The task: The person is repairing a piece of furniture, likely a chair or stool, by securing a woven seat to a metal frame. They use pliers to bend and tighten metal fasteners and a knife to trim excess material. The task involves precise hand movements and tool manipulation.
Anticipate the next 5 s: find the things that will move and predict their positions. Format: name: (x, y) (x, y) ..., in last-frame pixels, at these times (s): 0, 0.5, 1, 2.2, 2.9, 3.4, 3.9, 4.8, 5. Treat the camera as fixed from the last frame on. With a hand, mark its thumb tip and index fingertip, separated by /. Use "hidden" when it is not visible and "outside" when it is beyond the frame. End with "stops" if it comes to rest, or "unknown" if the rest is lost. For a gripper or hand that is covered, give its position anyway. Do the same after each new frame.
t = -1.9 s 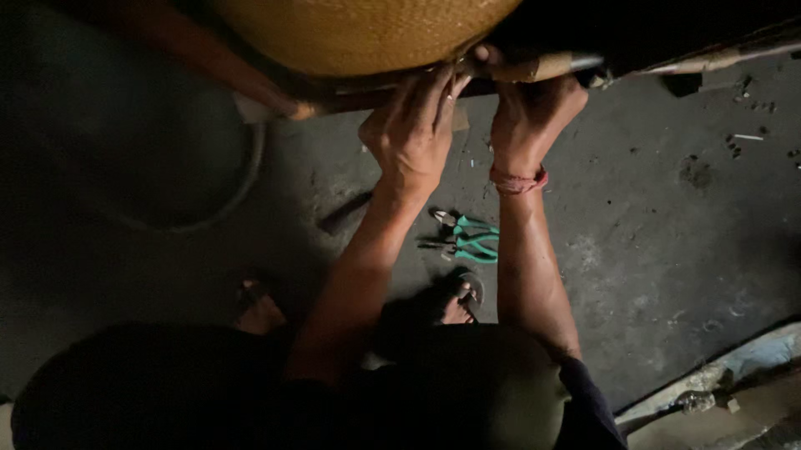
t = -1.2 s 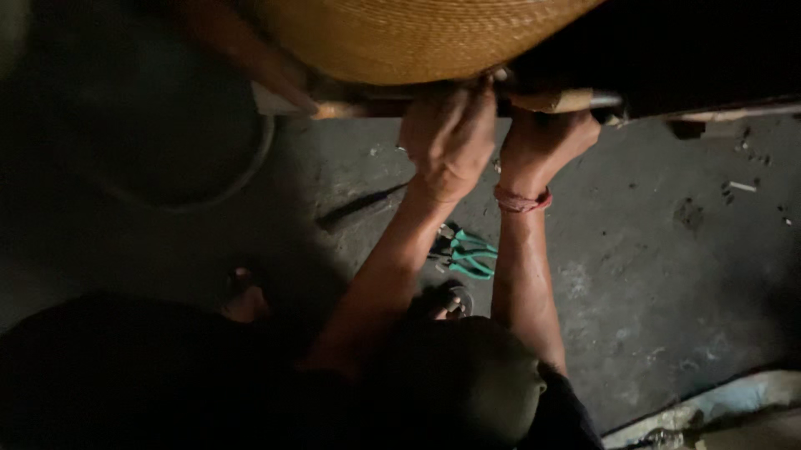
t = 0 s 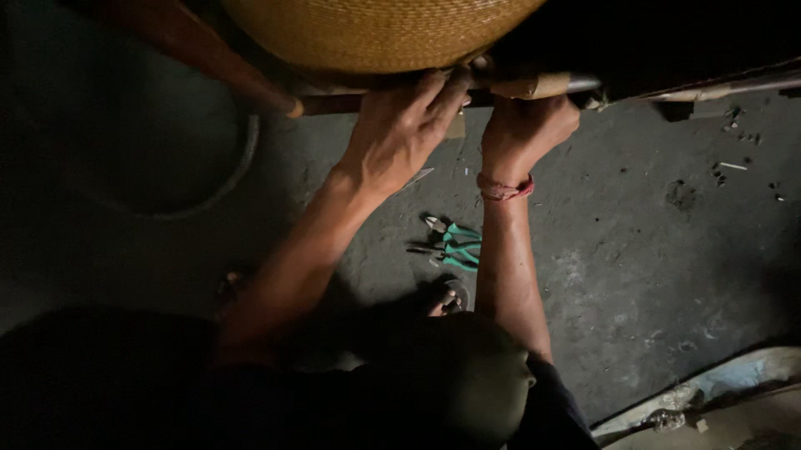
red-handled pliers: hidden hidden hidden hidden hidden hidden hidden (461, 232) (422, 219)
left hand: (449, 104)/(459, 73) (450, 120)/(465, 82) (387, 133)/(381, 118) (380, 125)/(381, 109) (409, 112)/(404, 101) (399, 176)/(389, 170) (399, 193)/(387, 187) (315, 123)/(327, 129) (299, 126)/(317, 128)
right hand: (498, 57)/(507, 61) (499, 70)/(510, 73) (487, 72)/(505, 67) (449, 267)/(463, 242) (547, 244)/(570, 241) unknown

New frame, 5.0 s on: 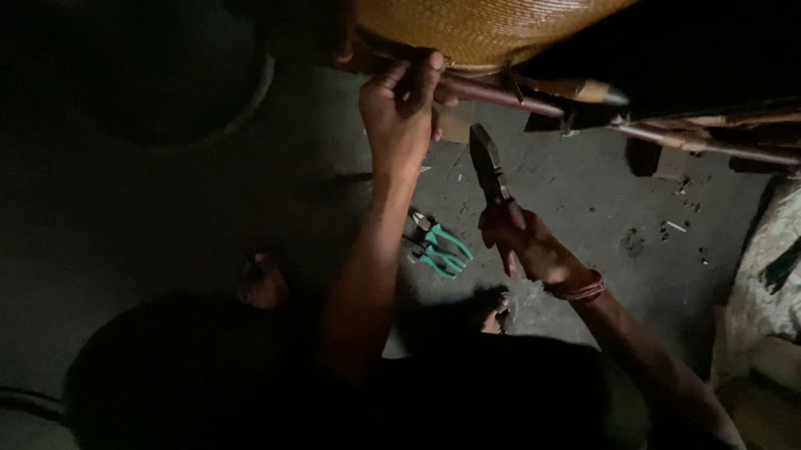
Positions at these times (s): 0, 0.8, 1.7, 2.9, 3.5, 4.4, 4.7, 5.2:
red-handled pliers: (498, 198) hidden (510, 213) (510, 213) (498, 216) (470, 121) (463, 101) (463, 93)
left hand: (438, 62)/(446, 72) (454, 58)/(454, 66) (447, 57)/(448, 60) (472, 61)/(466, 60) (448, 52)/(458, 66) (437, 42)/(444, 71) (437, 42)/(446, 67) (435, 42)/(445, 59)
right hand: (495, 229)/(490, 236) (491, 186)/(515, 162) (480, 115)/(476, 54) (506, 219)/(540, 211) (499, 231)/(508, 222) (530, 198)/(493, 180) (535, 174)/(498, 173) (543, 166)/(494, 144)

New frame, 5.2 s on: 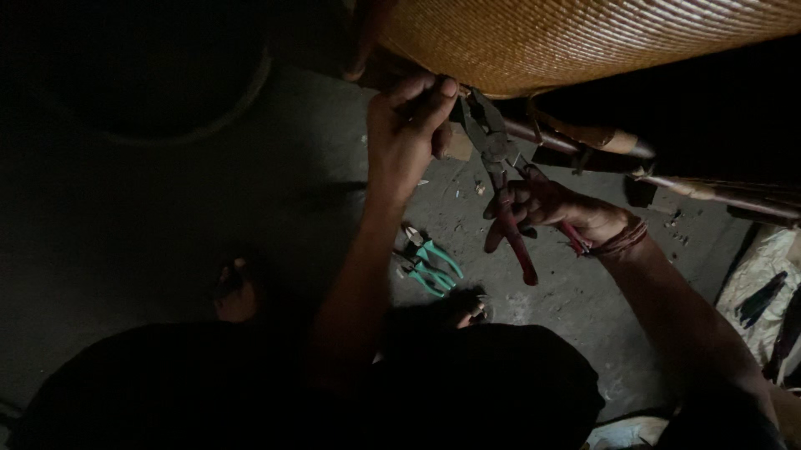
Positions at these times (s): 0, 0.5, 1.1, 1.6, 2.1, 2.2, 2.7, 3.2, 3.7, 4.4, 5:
red-handled pliers: (507, 175) (513, 182) (511, 177) (514, 168) (499, 195) (502, 193) (506, 181) (498, 195) (498, 249) stops
left hand: (450, 84)/(456, 101) (451, 85)/(453, 111) (447, 86)/(442, 118) (444, 81)/(440, 106) (446, 85)/(453, 101) (446, 84)/(450, 108) (449, 84)/(450, 109) (450, 90)/(453, 114) (464, 106)/(467, 110) (486, 118)/(477, 114) (445, 99)/(438, 78)
right hand: (544, 220)/(491, 186) (543, 222)/(493, 192) (531, 233)/(505, 227) (520, 201)/(537, 188) (510, 227)/(496, 213) (511, 237)/(490, 210) (520, 208)/(498, 206) (526, 229)/(488, 197) (501, 264)/(503, 248) (475, 264)/(492, 260) (447, 257)/(464, 248)

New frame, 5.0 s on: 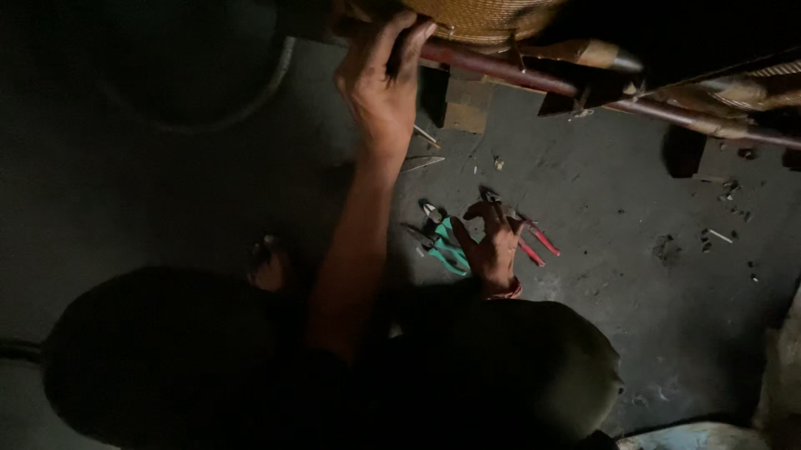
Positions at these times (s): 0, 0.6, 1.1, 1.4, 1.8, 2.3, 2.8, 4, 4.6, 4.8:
left hand: (423, 43)/(413, 20) (436, 32)/(423, 23) (442, 34)/(424, 23) (444, 33)/(426, 26) (443, 50)/(438, 32) (508, 62)/(507, 35) (511, 89)/(516, 74) (496, 72)/(500, 78) (495, 59)/(502, 76) (498, 73)/(510, 80)
right hand: (454, 222)/(470, 212) (443, 212)/(458, 206) (446, 217)/(459, 212) (443, 213)/(456, 208) (460, 228)/(472, 223) (483, 237)/(504, 226) (509, 242)/(535, 225) (506, 240)/(529, 220) (504, 247)/(523, 215) (502, 246)/(521, 214)

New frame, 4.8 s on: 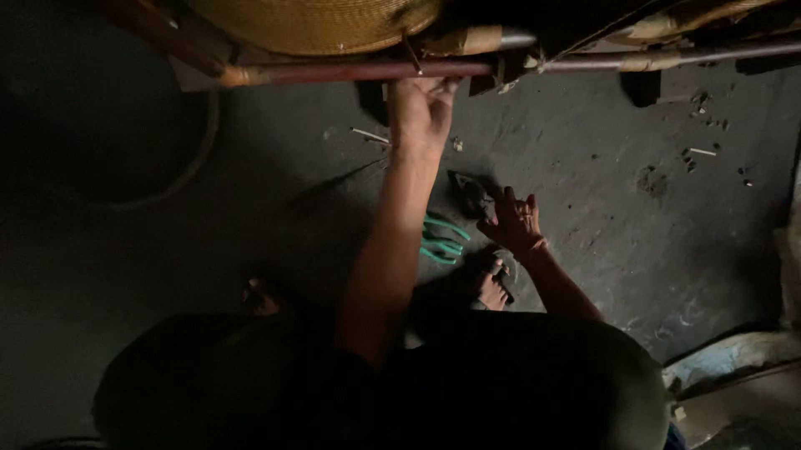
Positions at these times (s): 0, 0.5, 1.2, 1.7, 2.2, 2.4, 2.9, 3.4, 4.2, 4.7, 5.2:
left hand: (415, 61)/(429, 65) (431, 61)/(428, 66) (427, 58)/(429, 67) (427, 62)/(430, 79) (420, 69)/(430, 68) (424, 75)/(430, 65) (409, 75)/(418, 63) (376, 79)/(376, 61) (369, 84)/(372, 71) (376, 81)/(381, 73) (440, 75)/(444, 70)
right hand: (481, 222)/(492, 186) (468, 180)/(485, 152) (426, 71)/(438, 44) (393, 140)/(405, 102) (321, 267)/(344, 234) (339, 262)/(362, 241) (330, 268)/(364, 242) (314, 283)/(342, 251) (324, 281)/(346, 251) (328, 279)/(334, 242) (462, 205)/(469, 192)

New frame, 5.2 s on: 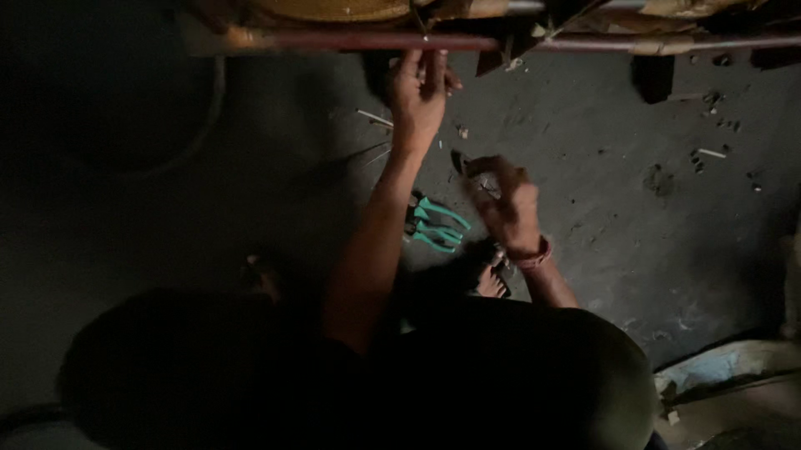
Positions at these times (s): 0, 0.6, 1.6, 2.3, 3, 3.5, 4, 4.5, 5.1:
right hand: (462, 190)/(469, 177) (437, 208)/(448, 197) (428, 214)/(437, 201) stops

